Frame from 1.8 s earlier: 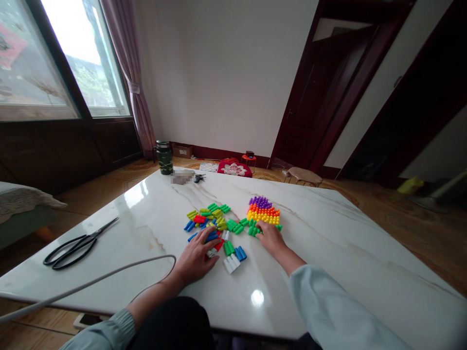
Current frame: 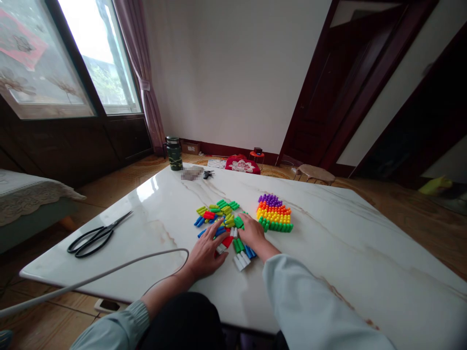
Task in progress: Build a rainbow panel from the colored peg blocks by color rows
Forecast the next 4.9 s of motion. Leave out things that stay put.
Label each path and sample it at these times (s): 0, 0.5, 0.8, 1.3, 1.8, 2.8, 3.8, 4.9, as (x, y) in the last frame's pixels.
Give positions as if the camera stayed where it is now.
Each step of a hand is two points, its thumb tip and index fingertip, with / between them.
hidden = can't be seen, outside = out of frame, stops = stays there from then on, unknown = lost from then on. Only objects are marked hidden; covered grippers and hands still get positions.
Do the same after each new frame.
green three-peg block: (239, 223) (252, 219) (261, 216) (277, 212) (275, 228) hidden hidden hidden
green peg block: (233, 205) (233, 205) (233, 205) (233, 205) (233, 205) (233, 205) (224, 202) (229, 208)
right hand: (242, 228)/(238, 215) (236, 224)/(234, 221) (237, 218)/(234, 216) (274, 213)/(272, 209) (281, 232)/(278, 227) (271, 234)/(271, 239) (235, 209)/(225, 202) (235, 211)/(230, 207)

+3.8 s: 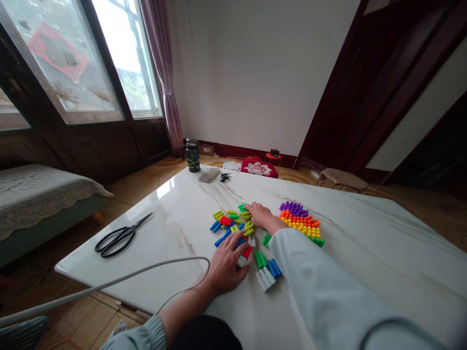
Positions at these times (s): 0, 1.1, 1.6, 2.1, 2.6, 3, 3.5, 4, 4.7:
green peg block: (243, 208) (249, 215) (260, 206) (327, 239) (318, 249) (315, 246) (315, 246) hidden hidden
right hand: (255, 216)/(244, 208) (255, 219)/(249, 214) (264, 210)/(261, 208) (327, 241)/(326, 239) (321, 255)/(318, 249) (320, 259)/(321, 261) (317, 255)/(315, 254) (289, 241)/(283, 240) (261, 226)/(253, 221)

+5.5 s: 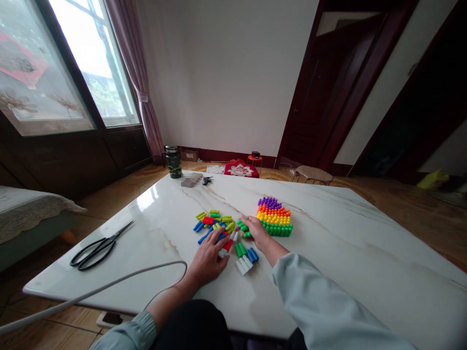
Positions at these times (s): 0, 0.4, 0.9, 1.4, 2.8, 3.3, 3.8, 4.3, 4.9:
green three-peg block: (242, 227) (238, 222) (249, 217) (294, 218) hidden hidden hidden hidden hidden
right hand: (239, 217)/(239, 221) (236, 224)/(236, 216) (245, 221)/(250, 219) (295, 224)/(290, 217) (264, 242)/(261, 244) (259, 236)/(256, 240) (228, 233)/(222, 213) (230, 233)/(227, 215) (232, 230)/(230, 222)

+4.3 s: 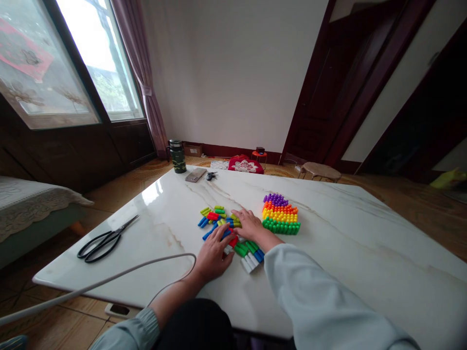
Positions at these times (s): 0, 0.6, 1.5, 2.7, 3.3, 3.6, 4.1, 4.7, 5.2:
lime green peg block: hidden (236, 222) hidden (273, 212) (304, 245) (306, 242) (287, 243) (242, 209) (242, 209)

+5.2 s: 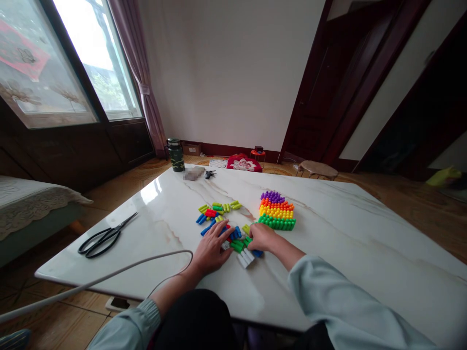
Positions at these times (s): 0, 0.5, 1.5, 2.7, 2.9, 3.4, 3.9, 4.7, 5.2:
green peg block: (247, 240) (247, 221) (261, 243) (260, 245) (260, 246) (260, 245) (259, 245) (260, 244) (265, 235)
green two-peg block: (217, 206) (217, 206) (220, 205) (234, 208) (241, 221) (241, 221) hidden hidden hidden
green two-peg block: hidden hidden hidden hidden hidden (221, 233) (241, 218) stops
left hand: (230, 248)/(236, 229) (232, 245)/(234, 226) (217, 211)/(221, 210) (237, 213)/(237, 206) (232, 217)/(229, 218) (223, 238)/(222, 224) (242, 222)/(242, 212) (245, 280)/(252, 255) (245, 271)/(251, 250)
right hand: (252, 249)/(252, 244) (243, 224)/(247, 222) (260, 247)/(259, 246) (260, 248)/(260, 250) (260, 249)/(259, 250) (260, 248)/(258, 248) (260, 247)/(260, 250) (258, 247)/(257, 246) (283, 232)/(283, 232)

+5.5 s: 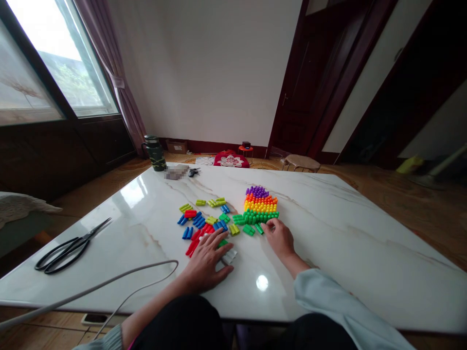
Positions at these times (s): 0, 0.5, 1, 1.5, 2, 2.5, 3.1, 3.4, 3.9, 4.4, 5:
green three-peg block: (239, 220) (239, 220) (239, 220) (239, 220) (239, 220) (235, 219) (262, 200) (276, 223) (270, 223) hidden hidden
right hand: (263, 224)/(267, 227) (270, 233)/(266, 231) (264, 229)/(262, 224) (264, 230)/(263, 233) (264, 229)/(262, 231) (241, 220)/(234, 217) (260, 202)/(259, 199) (281, 224)/(279, 220) (277, 224)/(280, 231) (263, 228)/(264, 232) (247, 237)/(245, 227)

